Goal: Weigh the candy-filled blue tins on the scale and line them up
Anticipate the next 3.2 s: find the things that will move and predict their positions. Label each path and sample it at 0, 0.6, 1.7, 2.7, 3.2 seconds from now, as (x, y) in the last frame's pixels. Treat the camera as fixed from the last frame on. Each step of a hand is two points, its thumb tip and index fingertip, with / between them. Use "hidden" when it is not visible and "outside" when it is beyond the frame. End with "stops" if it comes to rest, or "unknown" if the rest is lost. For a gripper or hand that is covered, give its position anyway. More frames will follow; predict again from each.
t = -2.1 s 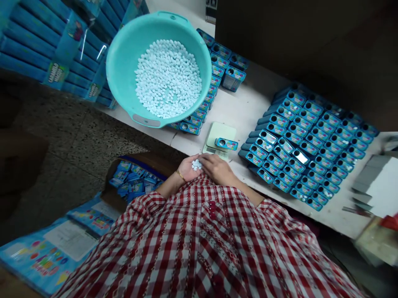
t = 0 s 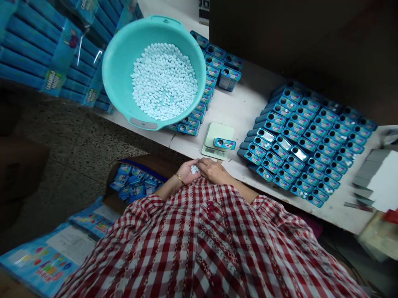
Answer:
blue candy tin: (225, 144) (224, 134) (225, 87) stops
blue candy tin: (250, 156) hidden (243, 155) (222, 143) (222, 143)
handful of white candies: (195, 169) (192, 161) (192, 159) (194, 172) (200, 160)
left hand: (199, 160)/(200, 160) (193, 154)/(198, 152) (194, 153)/(200, 152) (196, 162)/(199, 162) (203, 152)/(209, 151)
right hand: (200, 170)/(196, 167) (230, 137)/(228, 129) (246, 160)/(243, 158) (198, 172)/(194, 170) (213, 153)/(208, 150)

